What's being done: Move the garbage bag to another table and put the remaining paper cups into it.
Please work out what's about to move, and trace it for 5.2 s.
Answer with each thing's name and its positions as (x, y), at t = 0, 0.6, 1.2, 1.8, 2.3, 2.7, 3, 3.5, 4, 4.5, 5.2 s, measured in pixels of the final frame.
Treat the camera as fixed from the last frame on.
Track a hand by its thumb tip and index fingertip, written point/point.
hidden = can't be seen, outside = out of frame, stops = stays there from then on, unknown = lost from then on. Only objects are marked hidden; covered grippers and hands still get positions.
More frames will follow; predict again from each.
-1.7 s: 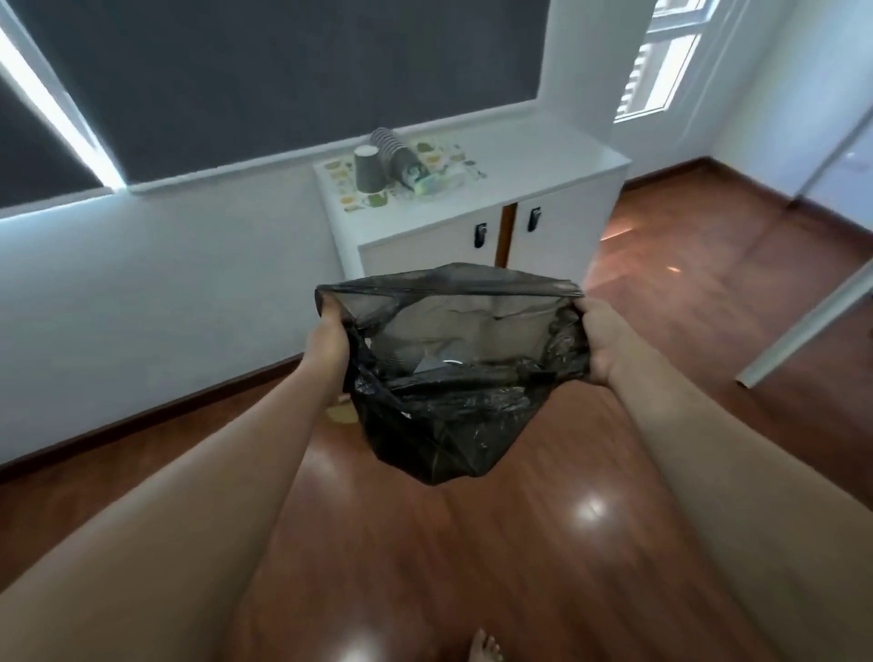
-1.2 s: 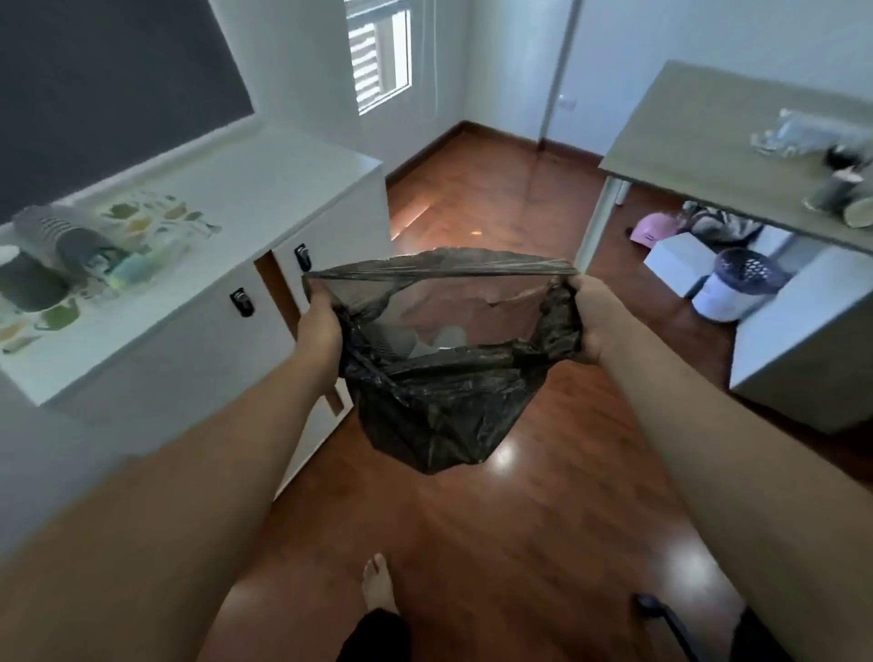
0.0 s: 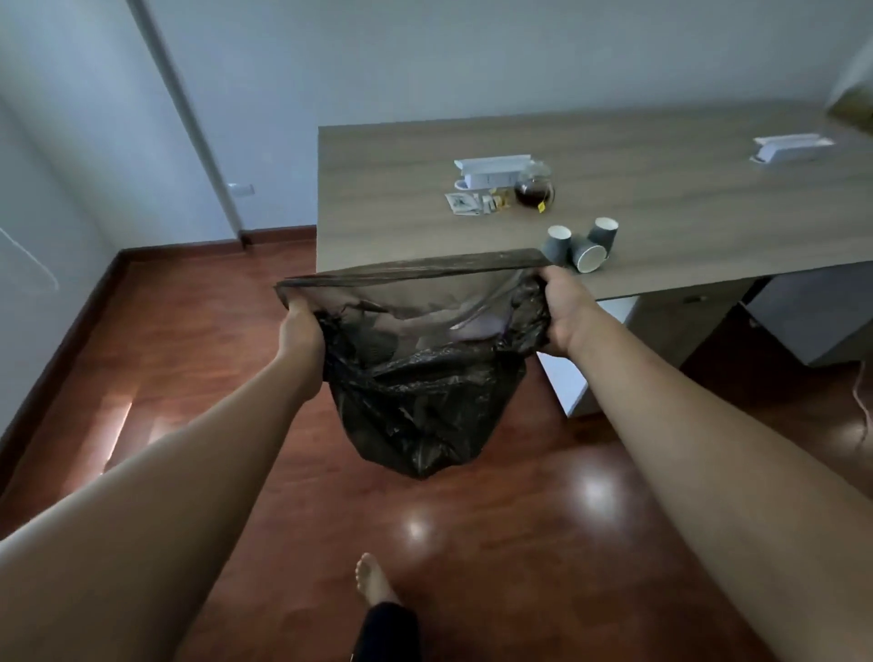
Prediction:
black garbage bag: (420, 363) (475, 217) (484, 230) (486, 229) (477, 232) (470, 231) stops
gray ribbed paper cup: (557, 244) (557, 244) (557, 244) (558, 233) (464, 203) (453, 206) stops
gray ribbed paper cup: (587, 254) (587, 254) (587, 254) (587, 254) (587, 254) (587, 254) (587, 254) (573, 244) (446, 212) (446, 224) (464, 227)
left hand: (296, 288)/(336, 310) (404, 160)/(430, 186) (429, 177)/(436, 200) (439, 183)/(442, 200) (423, 178)/(429, 193) (415, 179)/(423, 192) (415, 183)/(420, 193) (433, 192)/(432, 198) (416, 187)/(420, 191) (413, 182)/(426, 190) (416, 190)/(434, 192)
right hand: (517, 276)/(491, 293) (553, 159)/(533, 164) (560, 173)/(544, 192) (552, 232)/(558, 222) (470, 199)/(470, 195) (465, 204)/(464, 192) (562, 221)/(565, 211) (563, 249)/(582, 230) (449, 221)/(450, 198) (448, 237)/(441, 214) (581, 227)/(603, 209)

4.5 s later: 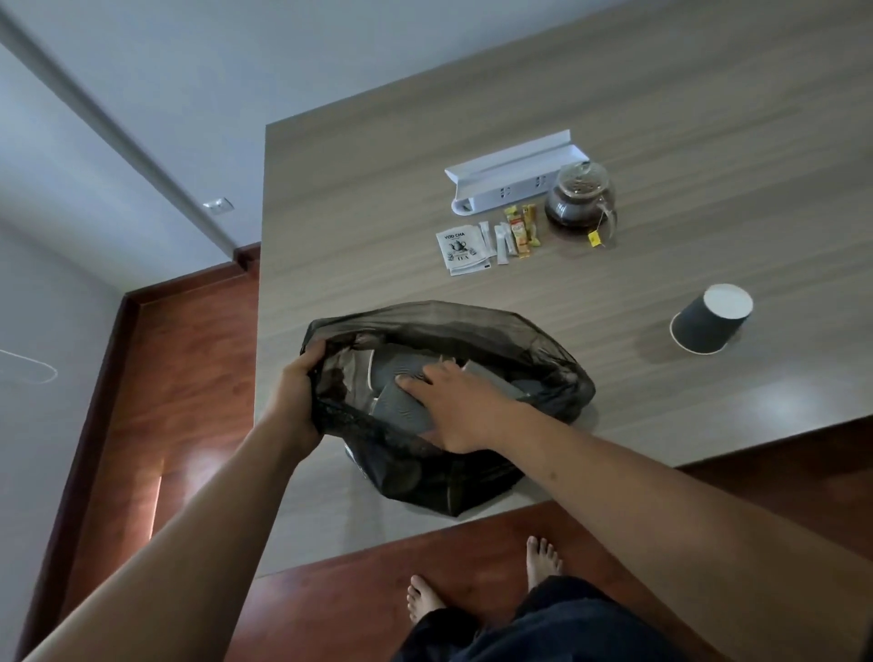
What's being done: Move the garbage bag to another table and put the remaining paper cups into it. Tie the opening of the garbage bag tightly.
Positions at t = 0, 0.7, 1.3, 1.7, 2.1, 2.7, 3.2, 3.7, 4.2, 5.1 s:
black garbage bag: (445, 410) (448, 408) (449, 417) (439, 408) (437, 378) (478, 381) (500, 358) (518, 372) (527, 379) (515, 383)
gray ribbed paper cup: (405, 399) (433, 419) (433, 419) hidden hidden hidden hidden hidden hidden hidden
gray ribbed paper cup: (711, 319) (704, 320) (474, 336) (390, 371) (392, 355) (432, 357) (453, 318) (433, 339) hidden hidden
left hand: (329, 341)/(356, 352) (341, 347)/(366, 362) (348, 344)/(375, 353) (307, 331)/(325, 343) (290, 335)/(306, 337) (349, 321)/(371, 331) (338, 287)/(346, 293) (366, 311)/(374, 326) (366, 349)/(381, 346) (420, 435)/(388, 381)
right hand: (410, 430)/(398, 368) (667, 324)/(711, 273) (486, 329)/(503, 323) (397, 390)/(406, 346) (535, 339)/(544, 321) (604, 340)/(612, 270) (671, 269)/(688, 285) (708, 288)/(746, 303) (667, 268)/(664, 276) (633, 409)/(610, 331)

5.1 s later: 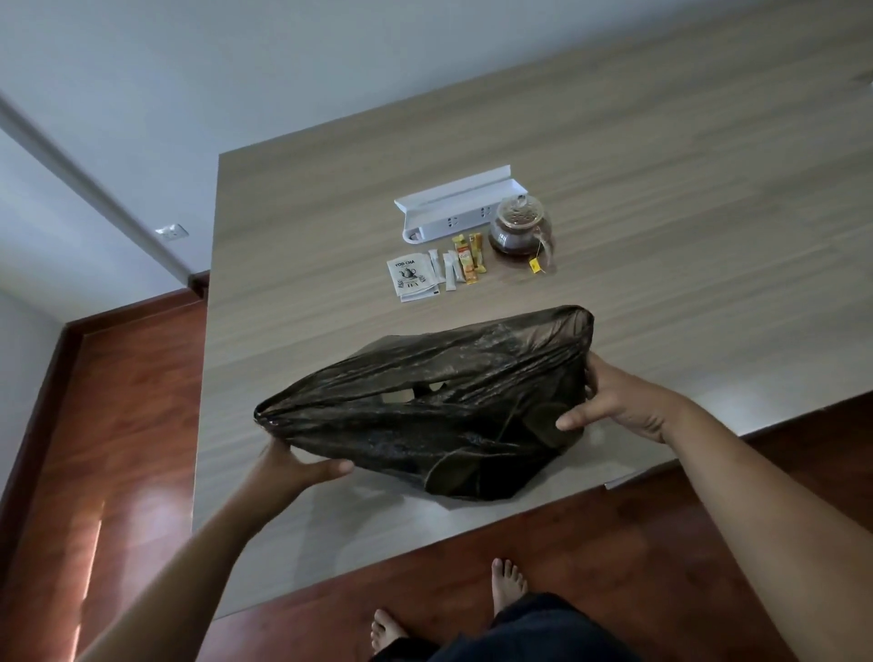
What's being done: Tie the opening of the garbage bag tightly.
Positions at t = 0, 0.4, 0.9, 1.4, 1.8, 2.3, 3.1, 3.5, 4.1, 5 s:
black garbage bag: (450, 410) (447, 407) (447, 415) (449, 421) (449, 403) (446, 413) (454, 434) (455, 432) (450, 442) (444, 439)
left hand: (355, 467)/(328, 412) (310, 374)/(328, 356) (313, 370)/(360, 365) (320, 369)/(338, 372) (299, 341)/(324, 365) (322, 358)/(345, 371) (385, 339)/(410, 352) (404, 361)/(414, 380) (304, 391)/(314, 390) (314, 398)/(330, 395)
right hand: (559, 430)/(539, 356) (530, 326)/(519, 322) (528, 364)/(510, 348) (548, 377)/(545, 363) (524, 317)/(507, 318) (523, 335)/(529, 346) (475, 336)/(456, 337) (469, 349)/(456, 341) (479, 367)/(474, 375) (535, 367)/(532, 354)

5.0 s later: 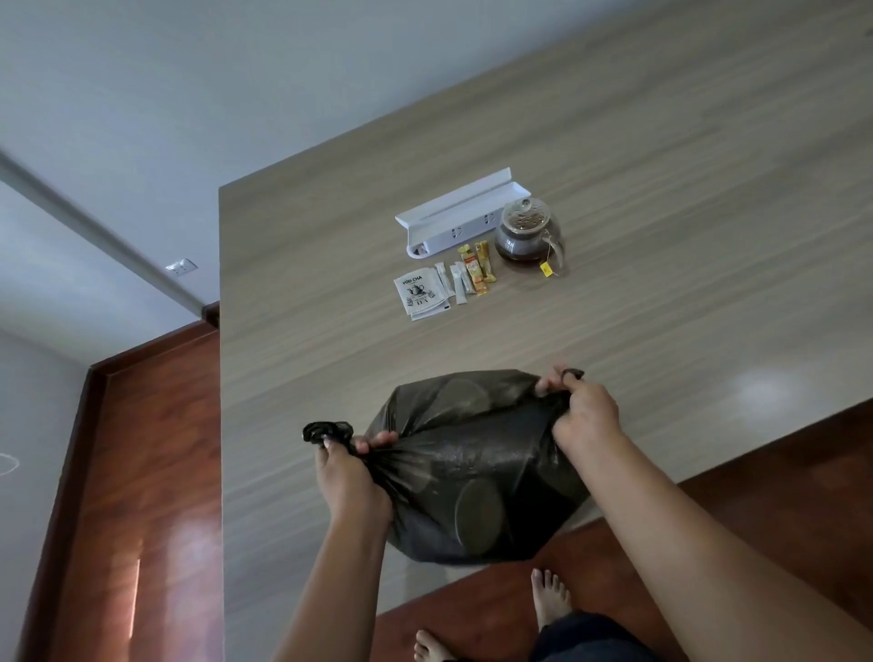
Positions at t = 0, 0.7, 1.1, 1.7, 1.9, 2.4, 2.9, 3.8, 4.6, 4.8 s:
black garbage bag: (472, 467) (483, 475) (475, 462) (471, 483) (467, 480) (468, 483) (468, 481) (471, 475) (461, 463) (454, 453)
left hand: (333, 435)/(349, 431) (372, 397)/(394, 409) (348, 424)/(345, 438) (423, 405)/(426, 397) (434, 409)/(427, 408) (449, 398)/(455, 413) (441, 402)/(455, 413) (420, 405)/(422, 394) (420, 412)/(437, 446) (429, 419)/(430, 413)
right hand: (560, 380)/(555, 367) (506, 355)/(489, 344) (547, 348)/(535, 350) (465, 409)/(465, 390) (461, 412)/(463, 404) (454, 413)/(465, 385) (461, 394)/(450, 379) (462, 429)/(438, 434) (471, 426)/(450, 431) (467, 424)/(446, 429)

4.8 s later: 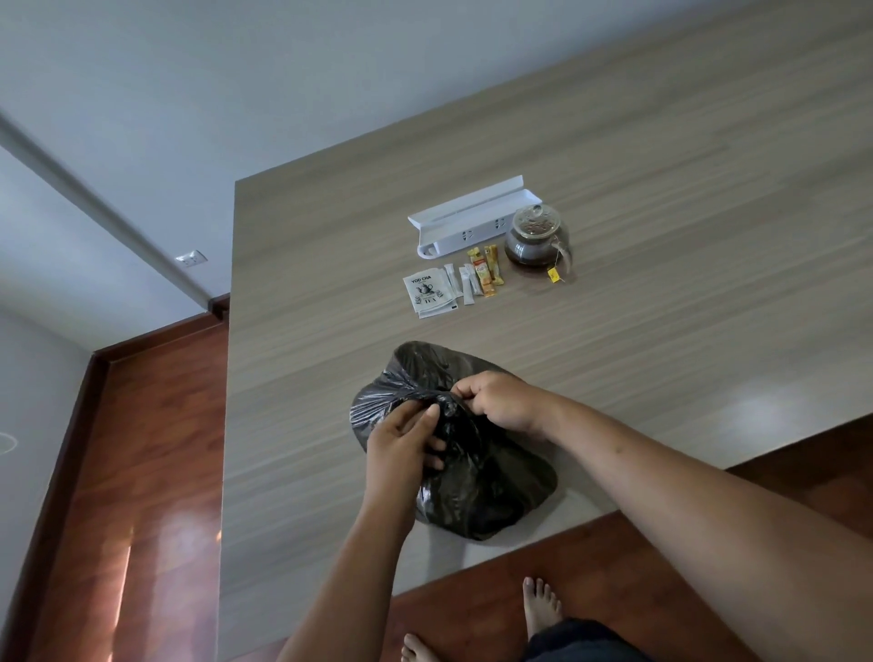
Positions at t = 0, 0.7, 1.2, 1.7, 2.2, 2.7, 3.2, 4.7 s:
left hand: (435, 408)/(436, 403) (399, 454)/(412, 455) (403, 394)/(422, 413) (394, 372)/(406, 403) (438, 407)/(441, 381) (449, 403)/(442, 390) (433, 404)/(433, 407) (421, 399)/(427, 395)
right hand: (472, 416)/(452, 419) (500, 379)/(489, 384) (488, 387)/(488, 391) (495, 392)/(492, 388) (476, 375)/(472, 368) (438, 363)/(436, 365) (452, 407)/(445, 393) (446, 407)/(447, 405)

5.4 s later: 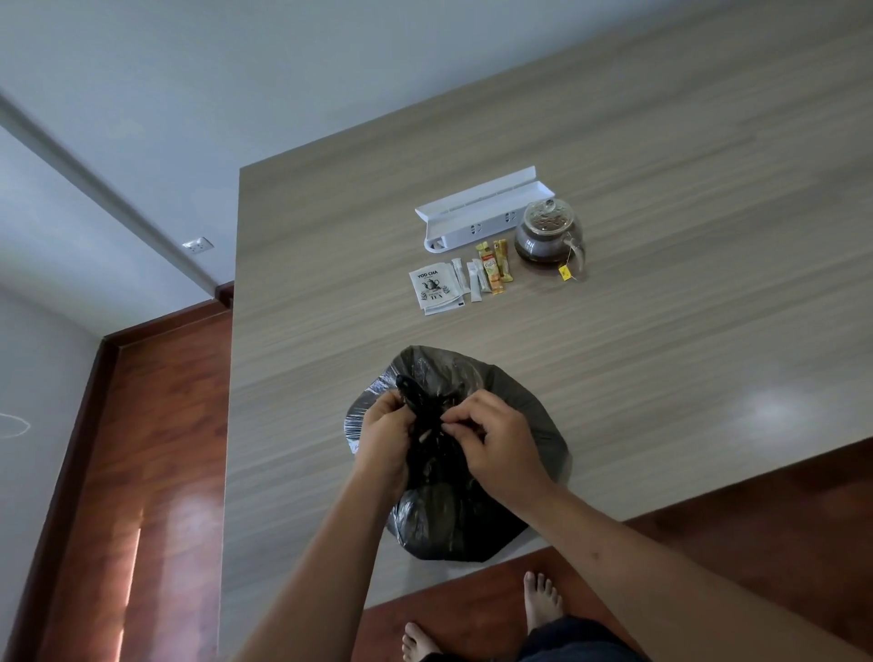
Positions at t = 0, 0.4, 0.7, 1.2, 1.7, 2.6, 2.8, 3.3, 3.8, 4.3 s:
black garbage bag: (454, 453) (452, 462) (452, 463) (451, 461) (460, 484) (440, 463) (442, 465) (441, 465) (445, 469) (448, 464)
left hand: (424, 417)/(425, 403) (426, 410)/(423, 398) (418, 414)/(426, 412) (415, 402)/(409, 392) (416, 418)/(416, 390) (420, 425)/(424, 420) (420, 426)/(426, 417) (420, 423)/(421, 418) (396, 444)/(404, 447) (402, 438)/(406, 436)
right hand: (454, 420)/(448, 418) (438, 426)/(434, 423) (444, 423)/(430, 413) (445, 425)/(426, 427) (450, 438)/(434, 449) (440, 428)/(425, 420) (439, 430)/(421, 425) (437, 428)/(425, 422) (448, 435)/(438, 422) (461, 392)/(468, 380)

